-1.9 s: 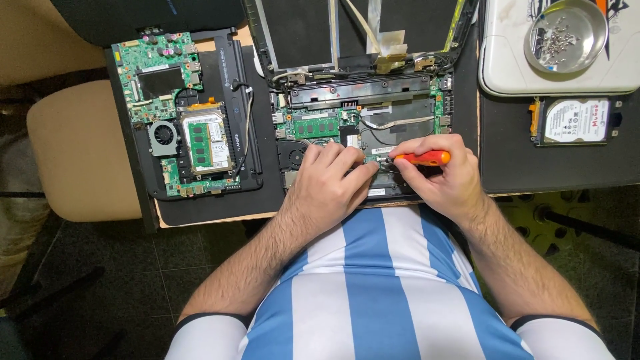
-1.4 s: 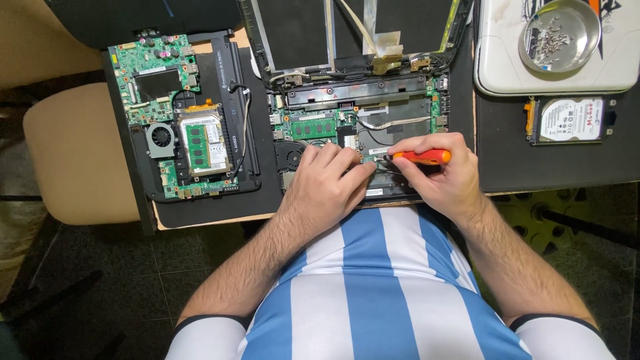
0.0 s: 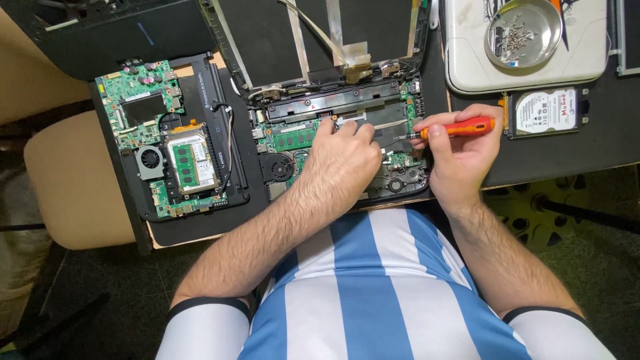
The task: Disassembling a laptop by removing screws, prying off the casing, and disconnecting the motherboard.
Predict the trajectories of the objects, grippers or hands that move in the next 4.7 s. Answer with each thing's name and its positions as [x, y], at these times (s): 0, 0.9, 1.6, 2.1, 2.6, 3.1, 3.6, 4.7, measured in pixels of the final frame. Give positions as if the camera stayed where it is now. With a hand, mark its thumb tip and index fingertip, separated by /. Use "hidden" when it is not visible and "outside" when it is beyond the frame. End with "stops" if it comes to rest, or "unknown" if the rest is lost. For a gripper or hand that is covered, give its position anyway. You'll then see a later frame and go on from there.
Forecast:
red and orange screwdriver: [448, 131] [449, 131] [408, 179] [447, 147] [570, 37] [488, 159] [402, 177] [458, 145]
left hand: [365, 158]/[364, 157] [363, 145]/[359, 148] [368, 156]/[359, 159] [382, 164]/[372, 140] [334, 173]/[327, 176] [343, 179]/[334, 179] [335, 176]/[330, 180] [373, 161]/[372, 161]
right hand: [432, 121]/[463, 117] [444, 121]/[470, 115] [391, 164]/[387, 155] [433, 134]/[435, 131] [567, 35]/[561, 4] [485, 148]/[464, 151] [375, 177]/[391, 169] [436, 142]/[475, 122]

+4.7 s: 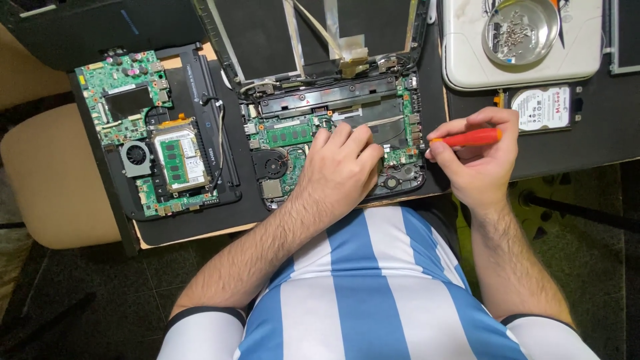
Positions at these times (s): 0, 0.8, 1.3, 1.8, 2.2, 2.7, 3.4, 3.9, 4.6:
red and orange screwdriver: [456, 141] [449, 150] [447, 153] [445, 153] [444, 154] [453, 158] [434, 187] [428, 191] [427, 191]
left hand: [371, 157]/[370, 157] [389, 162]/[389, 159] [390, 159]/[390, 161] [397, 152]/[393, 157] [404, 151]/[396, 157] [387, 164]/[380, 153] [392, 150]/[380, 154] stops
right hand: [435, 138]/[474, 118] [431, 152]/[466, 136] [429, 155]/[463, 143] [430, 154]/[463, 146] [428, 157]/[459, 147] [430, 158]/[470, 140] [407, 171]/[431, 186] [407, 175]/[425, 189] [407, 176]/[426, 195]

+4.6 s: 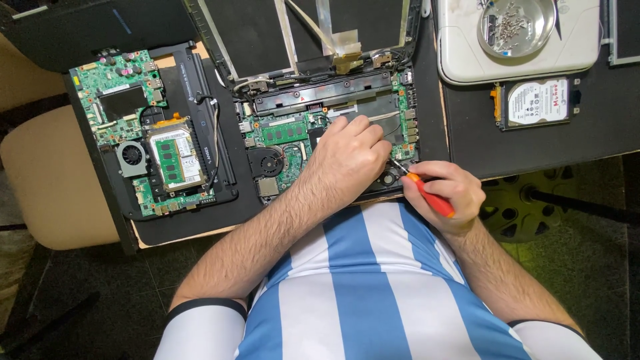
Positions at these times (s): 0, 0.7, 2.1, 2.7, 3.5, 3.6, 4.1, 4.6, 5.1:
red and orange screwdriver: [423, 188] [439, 170] [414, 162] [402, 162] [407, 163] [406, 164] [403, 158] [404, 153] [409, 149]
left hand: [389, 149]/[377, 152] [389, 155]/[383, 158] [370, 172]/[372, 168] stops
right hand: [402, 173]/[422, 192] [415, 157]/[449, 155] [393, 160]/[420, 146] [403, 167]/[395, 153] [410, 178]/[423, 145] [406, 179]/[422, 154] [415, 162]/[403, 151] [425, 152]/[399, 130] [430, 148]/[405, 121]

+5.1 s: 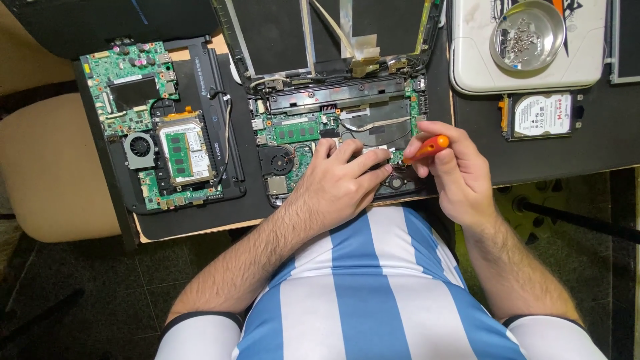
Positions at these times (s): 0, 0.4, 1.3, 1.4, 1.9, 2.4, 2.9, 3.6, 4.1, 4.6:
red and orange screwdriver: [422, 152] [420, 154] [416, 162] [417, 166] [423, 159] [428, 157] [431, 160] [622, 57] [633, 40] [448, 59]
left hand: [378, 176]/[383, 170] [379, 175]/[384, 170] [378, 176]/[384, 170] [378, 176]/[384, 170] [378, 176]/[385, 169] [379, 178]/[386, 169] [378, 176]/[386, 168] [382, 178]/[390, 168] [390, 171]/[401, 154] [412, 178]/[418, 112]
right hand: [444, 152]/[419, 125] [438, 155]/[416, 130] [434, 168]/[413, 147] [420, 183]/[425, 138] [414, 164]/[420, 145] [422, 161]/[425, 142] [425, 161]/[430, 145] [591, 39]/outside [614, 25]/[618, 21] [427, 64]/[468, 30]

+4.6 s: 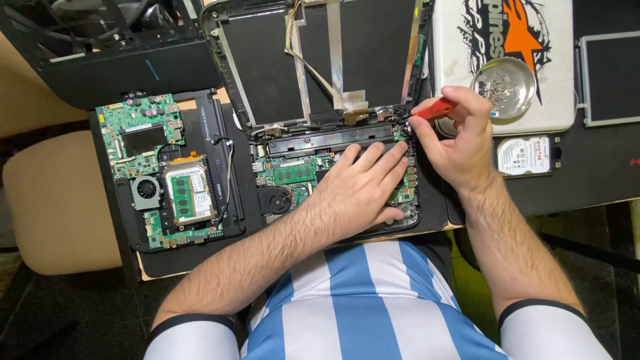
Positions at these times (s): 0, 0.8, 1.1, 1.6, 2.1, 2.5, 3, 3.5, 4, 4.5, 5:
red and orange screwdriver: [430, 112] [419, 123] [421, 115] [421, 112] [427, 112] [429, 117] [422, 113] [420, 113] [430, 113] [430, 114] [424, 122]
left hand: [403, 217]/[406, 157] [396, 209]/[405, 155] stops
right hand: [412, 115]/[446, 89] [417, 130]/[420, 122] [427, 114]/[434, 98] [449, 99]/[416, 84] [436, 117]/[435, 88] [430, 123]/[433, 101] [436, 109]/[414, 102] [420, 114]/[419, 78] [423, 110]/[418, 94] [422, 113]/[419, 95] [413, 137]/[438, 104]

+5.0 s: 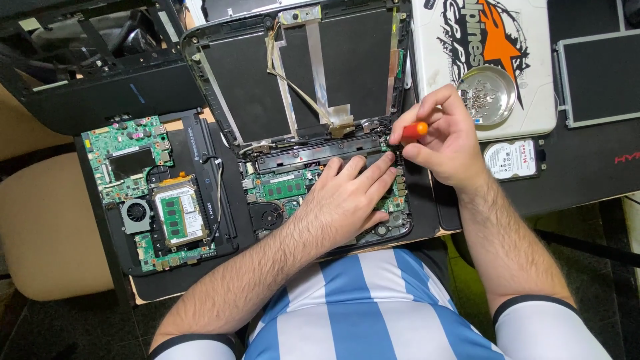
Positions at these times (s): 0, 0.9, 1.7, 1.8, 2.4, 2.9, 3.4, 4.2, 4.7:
red and orange screwdriver: [409, 133] [426, 116] [588, 137] [553, 154] [449, 194] [447, 193] [454, 218] [472, 216] [440, 205]
narrow green L-shaped port board: [398, 181] [398, 181] [398, 181] [398, 181] [398, 181] [396, 182] [414, 210] [407, 237] [403, 239]
left hand: [385, 216]/[392, 168] [385, 216]/[393, 168] [376, 216]/[374, 199] [375, 216]/[372, 200] [373, 220]/[370, 205] [372, 222]/[369, 205] [374, 217]/[375, 205] [381, 218]/[378, 213] [383, 212]/[377, 210]
right hand: [399, 149]/[422, 115] [458, 107]/[425, 98] [576, 128]/[577, 122] [541, 148]/[526, 138] [434, 196]/[432, 203] [409, 197]/[435, 201] [401, 207]/[435, 222] [458, 220]/[445, 227] [416, 210]/[444, 198]

